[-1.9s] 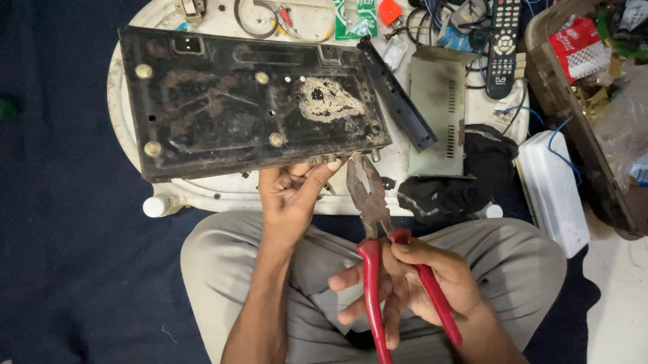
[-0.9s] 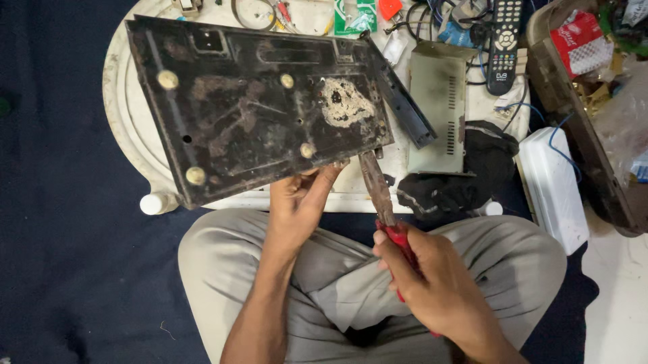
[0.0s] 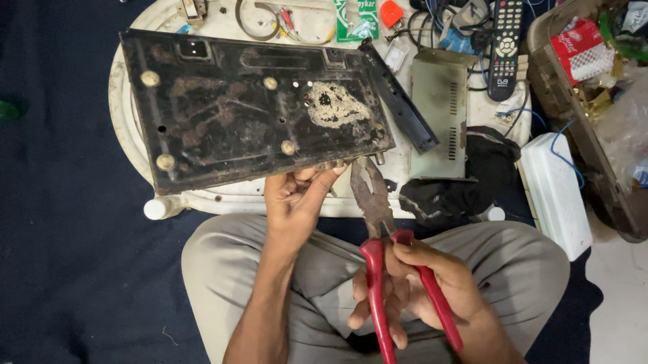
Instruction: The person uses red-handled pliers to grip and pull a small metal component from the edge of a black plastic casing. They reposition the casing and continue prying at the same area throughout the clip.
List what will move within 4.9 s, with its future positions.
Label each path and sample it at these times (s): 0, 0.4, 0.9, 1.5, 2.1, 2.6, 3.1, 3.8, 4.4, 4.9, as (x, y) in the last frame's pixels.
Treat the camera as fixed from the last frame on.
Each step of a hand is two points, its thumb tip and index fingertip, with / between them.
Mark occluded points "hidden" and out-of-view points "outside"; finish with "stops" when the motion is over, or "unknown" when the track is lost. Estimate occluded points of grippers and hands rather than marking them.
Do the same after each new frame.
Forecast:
rusty black casing: (259, 109) (257, 109) (252, 112) (248, 114) (254, 112) (253, 121) (258, 123) (251, 115) (253, 119) (260, 125)
left hand: (333, 174)/(323, 152) (333, 175)/(322, 151) (332, 178)/(317, 148) (335, 178)/(326, 153) (335, 181)/(325, 154) (336, 179)/(333, 161) (334, 180)/(332, 162) (330, 177)/(322, 154) (334, 178)/(330, 160) (334, 180)/(333, 163)
right hand: (407, 243)/(365, 263) (418, 241)/(378, 256) (407, 244)/(411, 279) (411, 245)/(402, 280) (388, 254)/(358, 277) (375, 254)/(369, 253) (384, 250)/(366, 238) (417, 247)/(371, 262) (405, 245)/(368, 261) (380, 248)/(369, 247)

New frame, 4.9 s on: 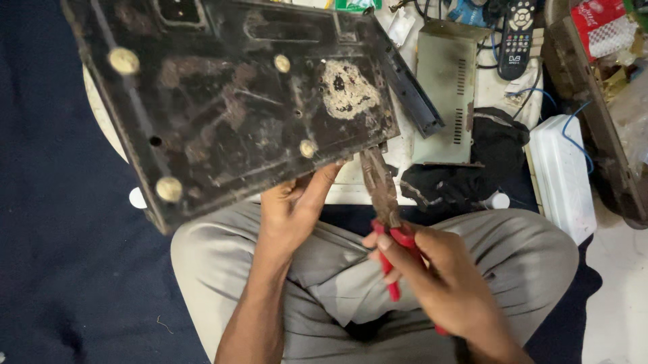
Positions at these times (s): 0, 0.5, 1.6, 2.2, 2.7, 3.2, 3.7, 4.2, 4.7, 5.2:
rusty black casing: (249, 104) (240, 97) (238, 97) (240, 96) (244, 93) (243, 94) (233, 93) (237, 93) (242, 96) (237, 91)
left hand: (334, 168)/(333, 149) (332, 168)/(323, 149) (333, 168)/(331, 150) (330, 169)/(328, 150) (331, 168)/(325, 146) (332, 168)/(330, 146) (328, 168)/(318, 143) (330, 166)/(323, 149) stops
right hand: (384, 244)/(372, 241) (413, 246)/(368, 260) (399, 251)/(367, 272) (406, 243)/(366, 252) (413, 248)/(369, 258) (388, 245)/(370, 266) (405, 245)/(361, 251) (399, 242)/(369, 271) (396, 241)/(363, 248) (420, 241)/(375, 256)

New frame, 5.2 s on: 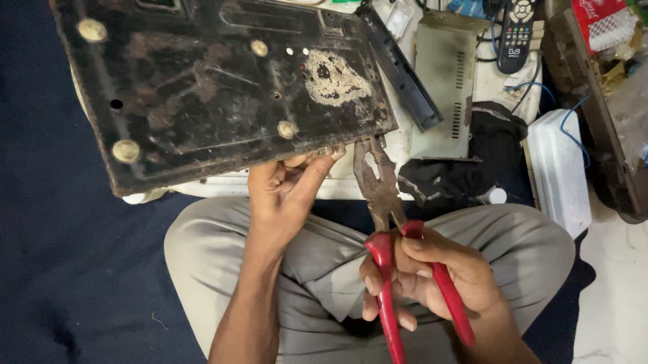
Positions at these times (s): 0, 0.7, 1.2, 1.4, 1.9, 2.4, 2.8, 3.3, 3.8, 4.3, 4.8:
rusty black casing: (235, 86) (241, 89) (227, 82) (227, 82) (233, 88) (223, 80) (226, 80) (239, 87) (221, 79) (220, 77) (233, 79)
right hand: (417, 237)/(371, 252) (376, 240)/(367, 257) (410, 242)/(359, 248) (414, 236)/(367, 255) (381, 241)/(365, 261) (401, 237)/(359, 246) (409, 237)/(383, 269) (382, 239)/(383, 245) (420, 242)/(369, 253) (417, 238)/(374, 257) (391, 238)/(366, 253)

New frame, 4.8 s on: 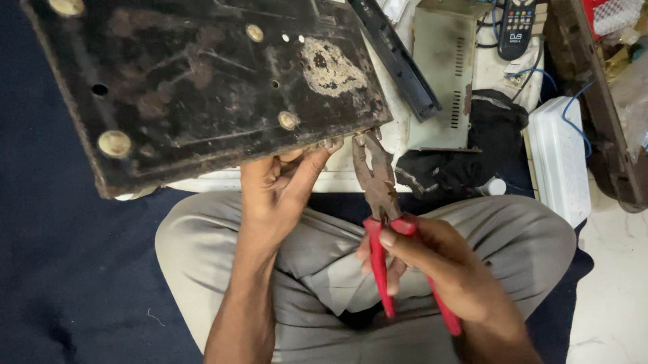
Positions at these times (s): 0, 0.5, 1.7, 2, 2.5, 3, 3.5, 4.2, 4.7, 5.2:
rusty black casing: (224, 73) (211, 67) (220, 71) (221, 76) (227, 81) (223, 73) (233, 77) (225, 74) (216, 72) (214, 70)
red-handled pliers: (390, 221) (404, 228) (401, 234) (399, 232) (389, 225) (398, 226) (386, 214) (391, 225) (389, 221) (401, 226)
right hand: (389, 234)/(364, 249) (428, 230)/(383, 252) (423, 238)/(378, 267) (416, 236)/(379, 265) (385, 238)/(358, 247) (417, 227)/(369, 248) (380, 230)/(367, 239) (400, 232)/(369, 257) (402, 230)/(360, 233) (428, 232)/(370, 248)

